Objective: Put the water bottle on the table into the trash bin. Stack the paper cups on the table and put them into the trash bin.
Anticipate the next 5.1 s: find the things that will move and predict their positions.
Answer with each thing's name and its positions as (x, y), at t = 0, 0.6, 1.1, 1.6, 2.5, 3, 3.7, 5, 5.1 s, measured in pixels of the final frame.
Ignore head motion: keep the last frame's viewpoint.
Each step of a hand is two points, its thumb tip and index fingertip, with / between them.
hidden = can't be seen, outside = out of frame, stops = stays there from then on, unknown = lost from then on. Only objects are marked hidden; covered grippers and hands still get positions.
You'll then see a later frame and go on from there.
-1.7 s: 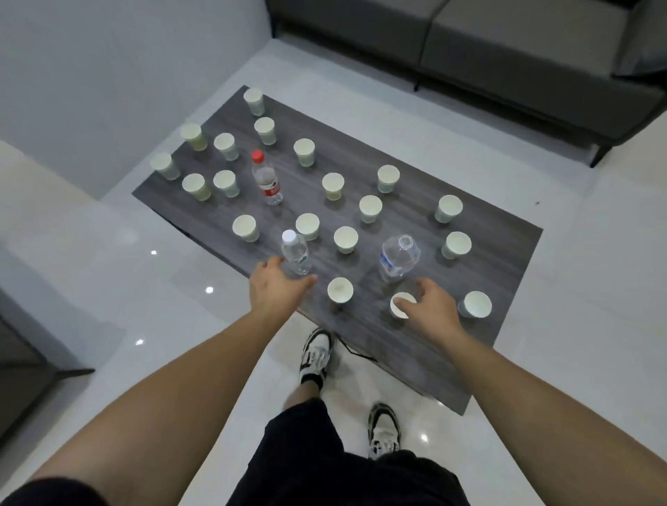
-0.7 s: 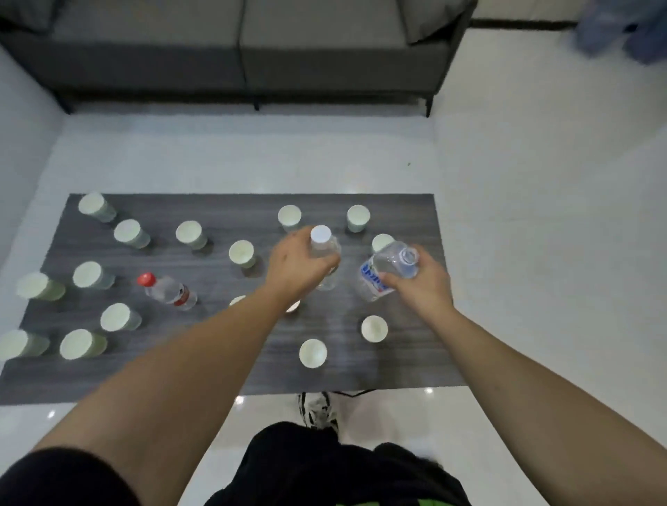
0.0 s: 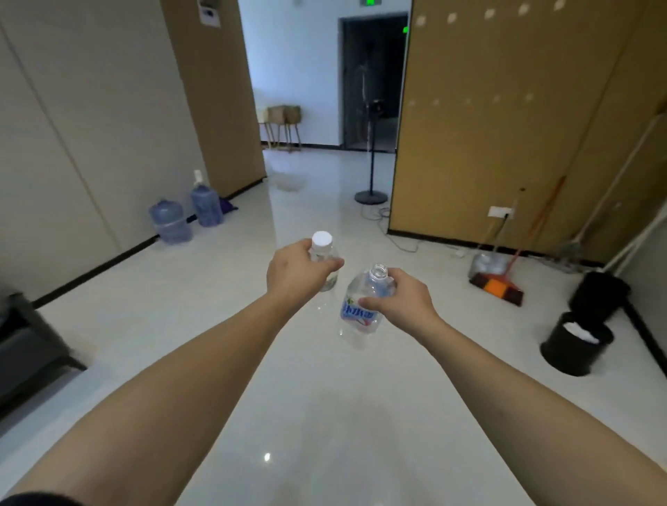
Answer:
small clear bottle with white cap: (323, 261) (576, 244) (611, 248) (631, 252) (592, 301) (610, 291) hidden hidden hidden
clear bottle with blue label: (366, 302) (620, 280) (661, 277) outside (620, 297) (620, 295) hidden hidden hidden
left hand: (344, 256)/(327, 251) (606, 233)/(589, 224) (632, 246)/(614, 240) (646, 252)/(631, 245) (595, 306)/(589, 299) (614, 297)/(609, 293) outside outside outside
right hand: (358, 302)/(379, 273) (611, 280)/(635, 273) (652, 283)/outside outside (611, 308)/(625, 315) (623, 305)/(645, 318) outside outside outside

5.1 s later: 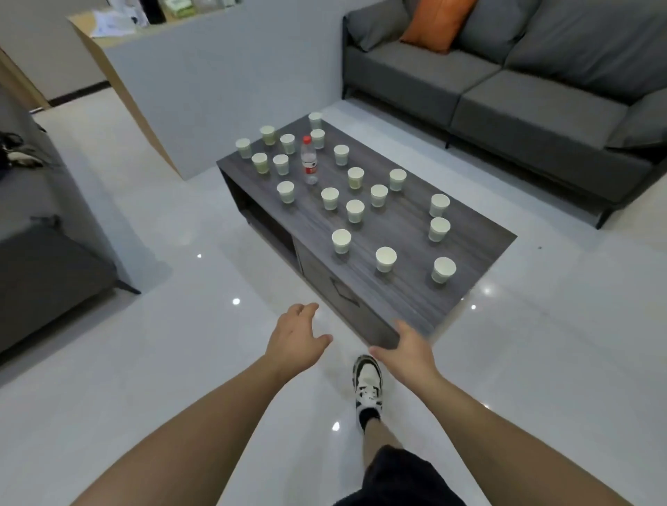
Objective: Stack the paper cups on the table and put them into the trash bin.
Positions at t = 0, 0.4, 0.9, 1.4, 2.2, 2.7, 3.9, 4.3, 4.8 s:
white paper cup: (341, 241) (341, 241) (341, 241) (341, 241) (326, 209) (351, 242) (435, 294) (448, 226) (408, 225)
white paper cup: (286, 192) (286, 192) (286, 192) (286, 192) (296, 182) (359, 201) (439, 269) (401, 253) (385, 177)
white paper cup: (329, 198) (329, 198) (329, 198) (329, 198) (329, 198) (349, 229) hidden hidden hidden
white paper cup: (386, 259) (386, 259) (386, 259) (386, 259) (386, 259) (386, 259) (435, 289) (448, 219) hidden
white paper cup: (439, 228) (439, 228) (439, 228) (439, 228) (439, 228) (439, 228) (439, 228) (439, 228) (404, 226)
left hand: (330, 331)/(314, 301) (318, 247)/(304, 236) (327, 234)/(322, 227) (309, 200)/(309, 193) (299, 180)/(300, 174) (354, 205)/(365, 196) (434, 270)/(452, 263) (400, 252)/(407, 247) (386, 178)/(386, 168)
right hand: (369, 348)/(392, 321) (365, 250)/(381, 242) (365, 245)/(386, 246) (321, 229)/(344, 224) (317, 209)/(325, 202) (343, 235)/(357, 233) (426, 286)/(447, 289) (439, 221)/(457, 216) (401, 220)/(414, 218)

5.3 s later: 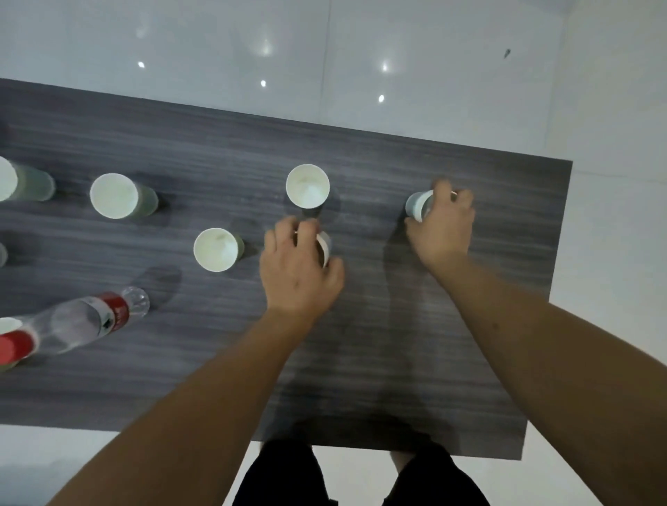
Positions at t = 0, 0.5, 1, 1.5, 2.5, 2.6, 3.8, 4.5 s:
white paper cup: (426, 207) (404, 218) (213, 256) (211, 344) outside outside outside (82, 206)
white paper cup: (319, 249) (326, 212) (268, 345) (127, 418) outside outside outside outside
white paper cup: (416, 206) (394, 220) (199, 254) hidden hidden hidden hidden hidden
green-tinted paper cup: (218, 249) (218, 249) (218, 249) (209, 347) hidden hidden hidden hidden
white paper cup: (11, 341) (11, 341) (11, 341) (11, 341) outside outside hidden hidden
left hand: (330, 259)/(314, 232) (332, 228)/(325, 202) (273, 357)/(268, 327) (143, 420)/(132, 399) outside outside outside outside
right hand: (410, 218)/(434, 187) (393, 234)/(406, 204) (198, 275)/(202, 230) (210, 369)/(206, 332) outside outside outside (66, 216)/(94, 189)

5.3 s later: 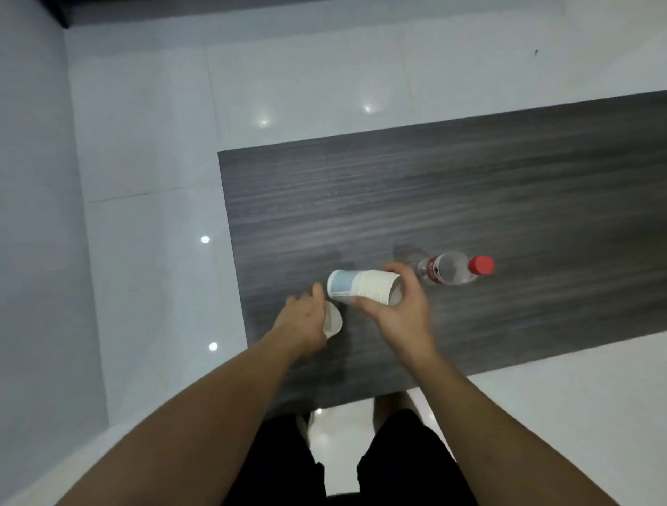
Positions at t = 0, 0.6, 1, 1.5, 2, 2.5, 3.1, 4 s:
bottle with red cap and label: (453, 268) (453, 268) (444, 287) (480, 289) outside hidden outside outside
white paper cup: (384, 288) (394, 307) (404, 296) (493, 271) hidden hidden hidden outside
white paper cup: hidden hidden (376, 350) (401, 318) outside hidden outside outside
left hand: (328, 337)/(321, 297) (391, 355)/(372, 304) (417, 343)/(383, 289) (485, 347)/(457, 252) unknown
right hand: (349, 301)/(377, 272) (415, 297)/(436, 265) (453, 303)/(457, 283) (524, 308)/(531, 292) unknown

